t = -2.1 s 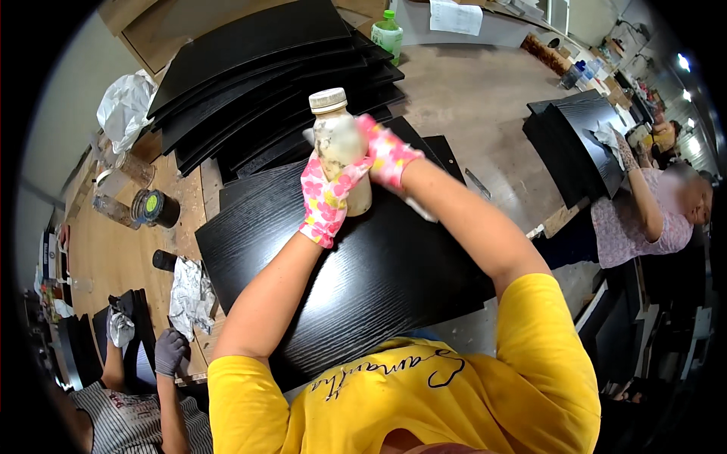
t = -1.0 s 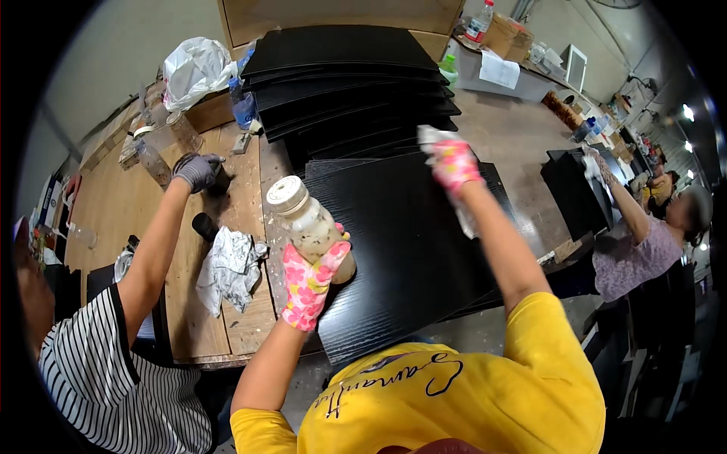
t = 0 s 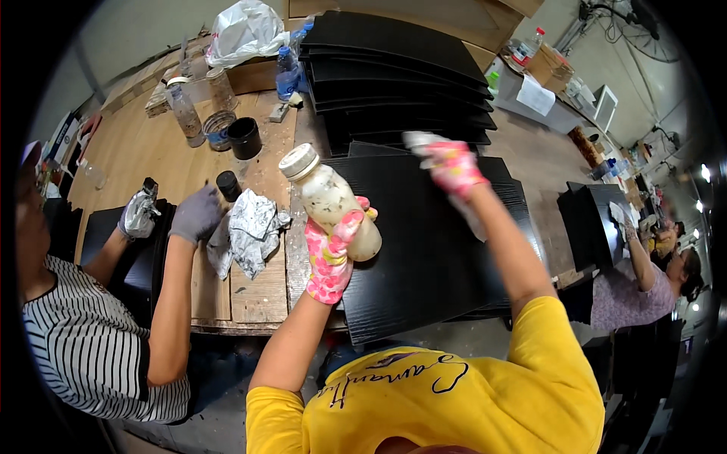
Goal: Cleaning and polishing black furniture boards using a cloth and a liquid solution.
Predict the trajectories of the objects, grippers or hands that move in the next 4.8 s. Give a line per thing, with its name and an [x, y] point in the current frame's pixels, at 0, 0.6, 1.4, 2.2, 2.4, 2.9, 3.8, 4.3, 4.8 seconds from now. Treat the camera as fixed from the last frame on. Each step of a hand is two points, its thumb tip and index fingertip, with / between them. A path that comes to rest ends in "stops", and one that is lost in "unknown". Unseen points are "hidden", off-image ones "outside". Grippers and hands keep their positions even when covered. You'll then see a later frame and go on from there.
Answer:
plastic bottle with white cap: [331, 202] [336, 203] [241, 201] [260, 166] [269, 172] stops
white wiping cloth: [449, 176] [366, 165] [498, 272] [507, 250] [533, 284] [534, 289] [501, 132] [409, 200] [477, 168]
black wood-grain board: [423, 244] [423, 244] [422, 240] [410, 248] [415, 246] [431, 241] [397, 57] [396, 48] [396, 48]
left hand: [356, 217]/[345, 189] [361, 218]/[346, 190] [275, 206]/[241, 192] [283, 176]/[260, 164] [283, 219]/[268, 221] [346, 306]/[351, 328] [295, 67]/[300, 74] [359, 267]/[364, 248] [357, 266]/[326, 245]
right hand: [427, 159]/[412, 157] [352, 175]/[338, 165] [501, 279]/[497, 262] [503, 242]/[503, 225] [532, 274]/[539, 256] [534, 285]/[542, 263] [515, 108]/[520, 100] [415, 232]/[404, 217] [471, 162]/[469, 147]

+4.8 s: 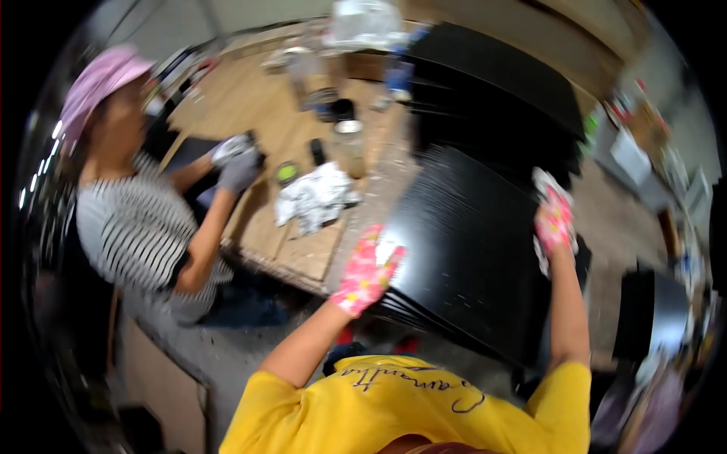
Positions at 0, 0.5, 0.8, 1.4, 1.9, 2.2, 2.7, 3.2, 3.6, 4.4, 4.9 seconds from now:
white wiping cloth: [551, 210] [497, 178] [534, 187] [490, 193] [549, 248] [456, 275] [441, 230] [552, 293] [571, 267] [510, 268] [515, 318]
left hand: [401, 258]/[382, 229] [430, 258]/[427, 225] [437, 260]/[435, 227] [431, 270]/[402, 213] [421, 296]/[388, 229] [444, 270]/[428, 227] [449, 306]/[447, 243] [448, 312]/[447, 245] [465, 336]/[487, 285] [465, 332]/[478, 269] [460, 327]/[474, 266]
right hand: [546, 202]/[549, 187] [498, 192]/[494, 171] [518, 187]/[514, 167] [490, 224]/[485, 196] [509, 251]/[509, 228] [460, 307]/[458, 282] [442, 249]/[441, 222] [551, 295]/[551, 279] [572, 245]/[573, 237] [516, 268]/[512, 246] [507, 343]/[509, 320]

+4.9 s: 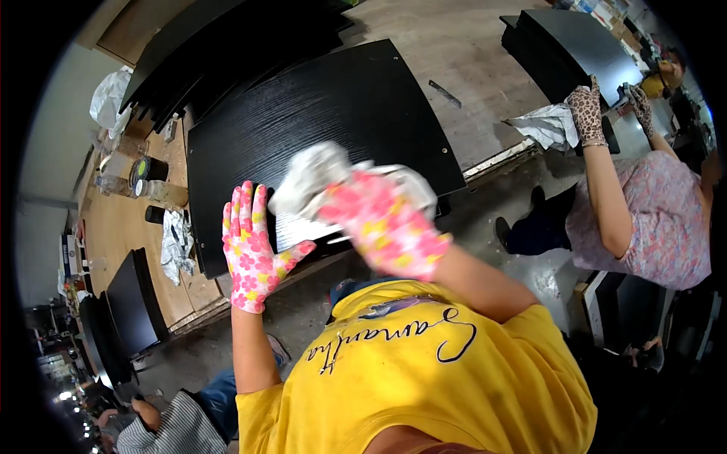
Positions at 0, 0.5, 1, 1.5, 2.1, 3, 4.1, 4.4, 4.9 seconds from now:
plastic bottle with white cap: [162, 193] [162, 193] [162, 193] [162, 193] [162, 193] [273, 100] [233, 126] [240, 124] [241, 122]
white wiping cloth: [346, 187] [391, 133] [367, 104] [442, 161] [405, 101] [403, 96] [399, 109] [407, 112] [409, 96]
left hand: [311, 241]/[261, 187] [310, 237]/[262, 186] [319, 238]/[267, 189] [318, 241]/[263, 195] [183, 216]/[160, 218] [269, 135]/[251, 75] [253, 136]/[228, 110] [258, 141]/[233, 114] [259, 143]/[236, 112]
right hand: [366, 215]/[341, 195] [381, 137]/[364, 121] [356, 113]/[337, 99] [425, 181]/[420, 158] [401, 101]/[397, 85] [424, 69]/[412, 59] [388, 63]/[391, 55] [385, 74]/[387, 71] [366, 77]/[366, 67]

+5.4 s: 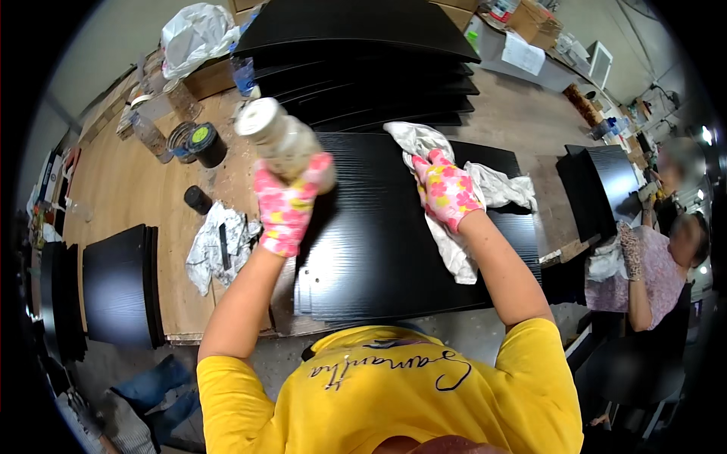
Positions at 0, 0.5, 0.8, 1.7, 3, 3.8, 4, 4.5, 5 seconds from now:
plastic bottle with white cap: [286, 144] [234, 173] [227, 178] [228, 186] stops
white wiping cloth: [449, 187] [352, 194] [459, 187] [538, 275] [508, 199] [437, 237] [470, 246] [439, 255] [452, 235]
black wood-grain board: [403, 225] [414, 223] [400, 226] [417, 228] [395, 205] [431, 203] [425, 202] [436, 192] [414, 215]
left hand: [321, 166]/[290, 141] [255, 178]/[228, 171] [251, 187]/[223, 175] [345, 342]/[327, 299] [315, 235]/[287, 202] [371, 322]/[368, 314] [363, 318]/[361, 313] [349, 311]/[353, 306] [361, 315]/[364, 309]
right hand: [443, 175]/[436, 159] [327, 213]/[315, 198] [444, 193]/[438, 179] [546, 250]/[548, 246] [494, 188]/[502, 164] [390, 226]/[383, 218] [422, 218]/[412, 208] [375, 279]/[365, 251] [431, 254]/[429, 221]

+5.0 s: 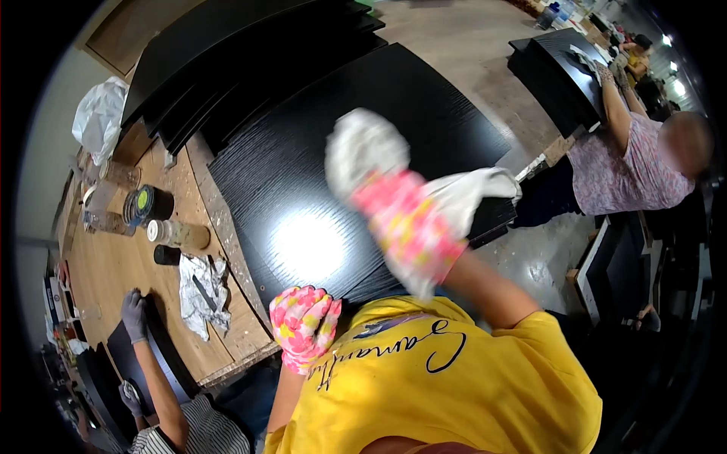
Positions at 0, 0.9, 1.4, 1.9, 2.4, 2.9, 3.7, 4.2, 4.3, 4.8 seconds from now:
white wiping cloth: [398, 187] [393, 100] [391, 69] [352, 95] [387, 77] [379, 75] stops
black wood-grain board: [352, 182] [336, 199] [337, 189] [337, 195] [335, 171] stops
left hand: [334, 305]/[329, 301] [343, 307]/[338, 297] [348, 302]/[342, 293] [349, 314]/[340, 302] [282, 234]/[249, 231] [319, 226]/[282, 194] [264, 233]/[236, 236] [265, 230]/[234, 230] stops
right hand: [384, 216]/[366, 184] [332, 80]/[336, 62] [348, 71]/[344, 54] [325, 139]/[310, 114] [367, 114]/[351, 91] [362, 110]/[343, 90] [362, 113]/[345, 97] stops

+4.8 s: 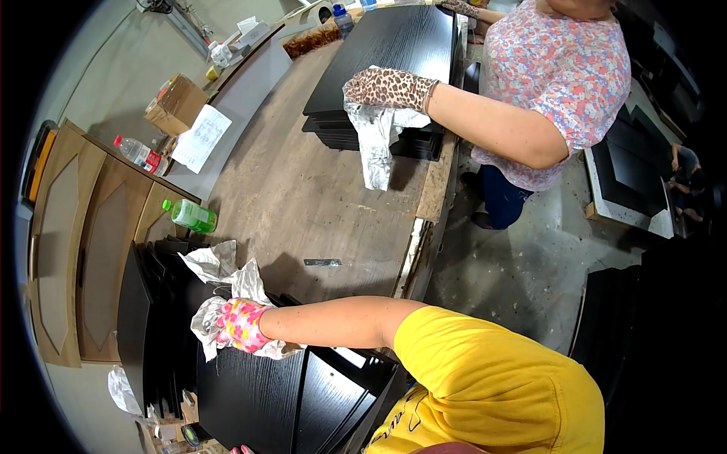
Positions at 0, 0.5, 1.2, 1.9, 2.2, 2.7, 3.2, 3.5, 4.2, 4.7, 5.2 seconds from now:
plastic bottle with white cap: [218, 449] [218, 449] [218, 449] [222, 431] [191, 423] [199, 383] [185, 394] [197, 422] [201, 417] [198, 416] [200, 427]
white wiping cloth: [231, 302] [230, 303] [238, 303] [262, 366] [242, 340] [229, 373] [231, 331] [232, 340] [222, 319] [218, 352] [221, 387]
black wood-grain board: [251, 393] [251, 393] [251, 393] [251, 393] [251, 393] [251, 393] [251, 393] [251, 393] [251, 393] [251, 393] [265, 415]
left hand: [247, 445]/[235, 446] [246, 446]/[233, 446] [263, 436]/[244, 438] [226, 429]/[217, 434] [207, 434]/[177, 427] [207, 395]/[185, 372] [198, 408]/[172, 394] [203, 426]/[184, 424] [210, 424]/[187, 425] [207, 423]/[184, 424] [203, 424]/[195, 434]
right hand: [238, 347]/[226, 341] [239, 344]/[229, 341] [253, 315]/[234, 308] [220, 352]/[219, 339] [214, 342]/[211, 326] [200, 360]/[200, 357] [199, 314]/[200, 307] [211, 355]/[210, 348] [214, 340]/[210, 335] [216, 376]/[209, 371] [232, 398]/[220, 402]

